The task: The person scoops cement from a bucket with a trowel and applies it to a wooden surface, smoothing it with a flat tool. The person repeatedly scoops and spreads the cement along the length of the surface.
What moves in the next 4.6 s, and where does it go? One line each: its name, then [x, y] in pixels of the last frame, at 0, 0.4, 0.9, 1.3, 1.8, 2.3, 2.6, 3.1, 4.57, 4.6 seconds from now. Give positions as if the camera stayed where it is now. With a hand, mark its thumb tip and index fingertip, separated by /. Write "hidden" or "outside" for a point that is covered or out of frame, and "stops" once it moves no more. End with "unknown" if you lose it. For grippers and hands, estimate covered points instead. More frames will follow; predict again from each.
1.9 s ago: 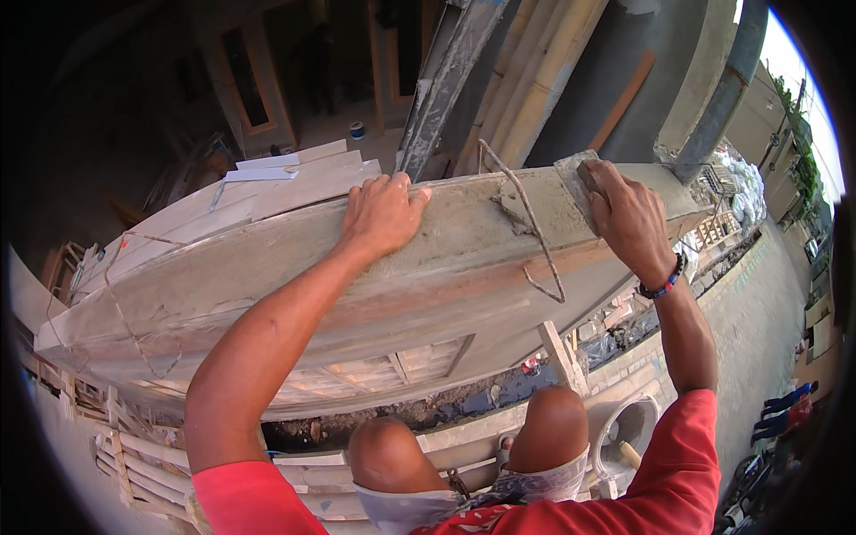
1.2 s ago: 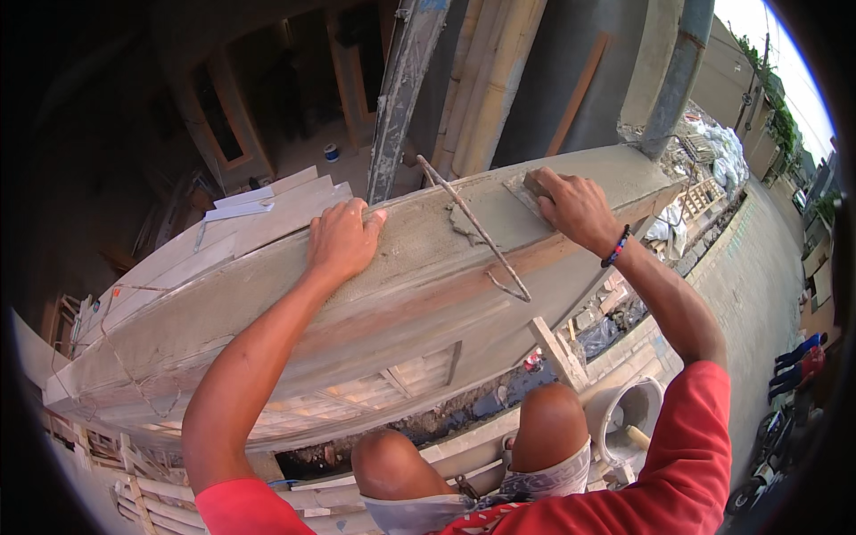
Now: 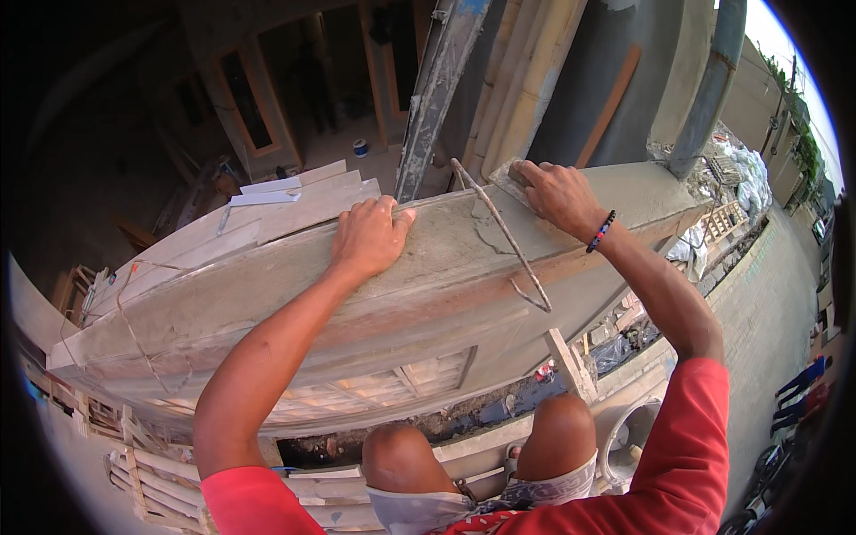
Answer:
flat rectangular plastering trowel: [518, 183] [556, 185] [508, 193] [495, 178] [564, 148] [544, 181] [590, 166] [546, 182] stops
right hand: [536, 184]/[527, 171] [569, 179]/[563, 162] [519, 182]/[513, 168] [503, 167]/[499, 157] [567, 143]/[565, 133] [557, 177]/[554, 160] [601, 163]/[599, 147] [555, 176]/[557, 172] [553, 162]/[538, 159] [557, 170]/[542, 163]

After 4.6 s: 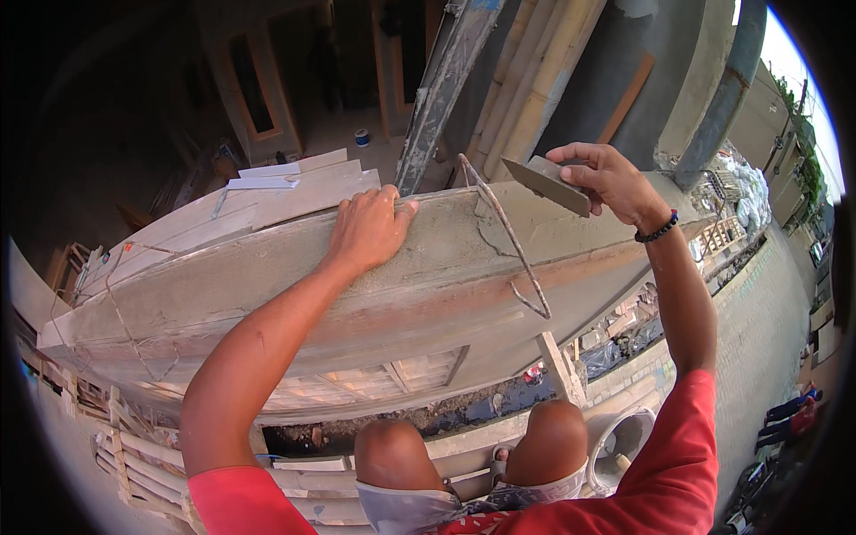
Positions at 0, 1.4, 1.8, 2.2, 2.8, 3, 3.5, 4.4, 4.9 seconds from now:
flat rectangular plastering trowel: [550, 185] [649, 259] [543, 237] [594, 215] [688, 204] [684, 194] [690, 254] [694, 279] [685, 206]
right hand: [567, 171]/[551, 164] [656, 255]/[654, 230] [558, 239]/[551, 211] [608, 217]/[603, 198] [697, 207]/[696, 197] [690, 201]/[692, 184] [700, 255]/[700, 237] [706, 276]/[706, 260] [693, 205]/[693, 194]

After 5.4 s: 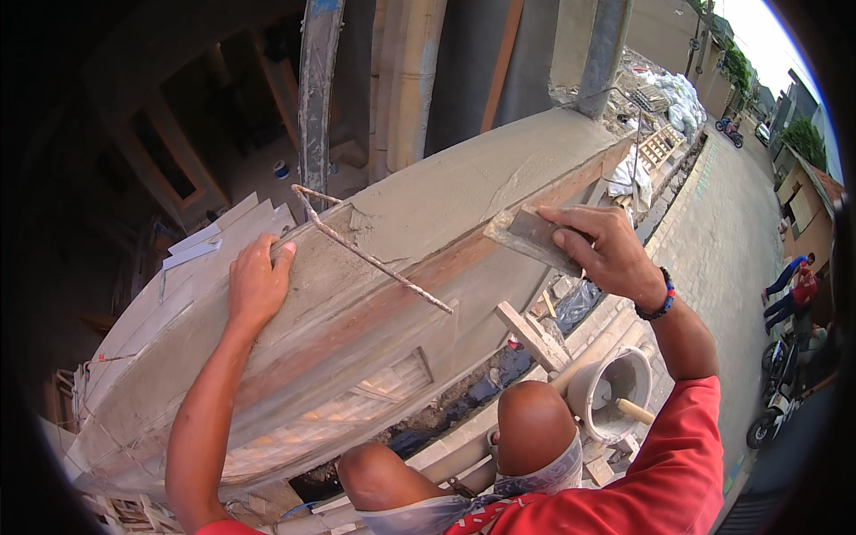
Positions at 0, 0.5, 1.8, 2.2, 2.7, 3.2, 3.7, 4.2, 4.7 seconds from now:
flat rectangular plastering trowel: [535, 239] [528, 159] [522, 166] [398, 219] [603, 137] [606, 123] [474, 213] [497, 141] [426, 161]
right hand: [565, 224]/[550, 202] [545, 155]/[539, 143] [540, 168]/[524, 143] [432, 224]/[412, 201] [614, 141]/[607, 128] [615, 124]/[614, 112] [508, 195]/[490, 174] [513, 136]/[506, 121] [437, 154]/[425, 147]

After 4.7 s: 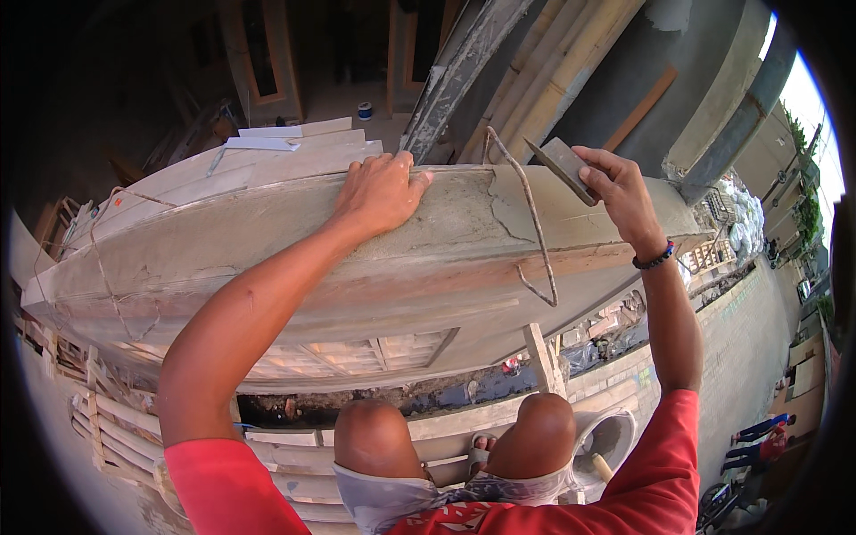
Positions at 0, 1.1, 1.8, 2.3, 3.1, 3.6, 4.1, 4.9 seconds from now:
flat rectangular plastering trowel: [564, 170] [541, 136] [642, 191] [657, 290] [525, 226] [542, 317] [538, 290] [426, 262]
bent steel rebar clamp: [534, 214] [534, 214] [534, 217] [576, 233] [566, 236] stops
left hand: [426, 176]/[402, 171] [429, 173]/[407, 165] [503, 171]/[506, 145] [583, 167]/[588, 155] [437, 181]/[427, 161] stops
right hand: [578, 170]/[567, 158] [562, 123]/[558, 129] [671, 205]/[649, 181] [678, 329]/[665, 273] [533, 247]/[541, 205] [554, 343]/[569, 302] [556, 306]/[559, 271] [466, 271]/[465, 236]

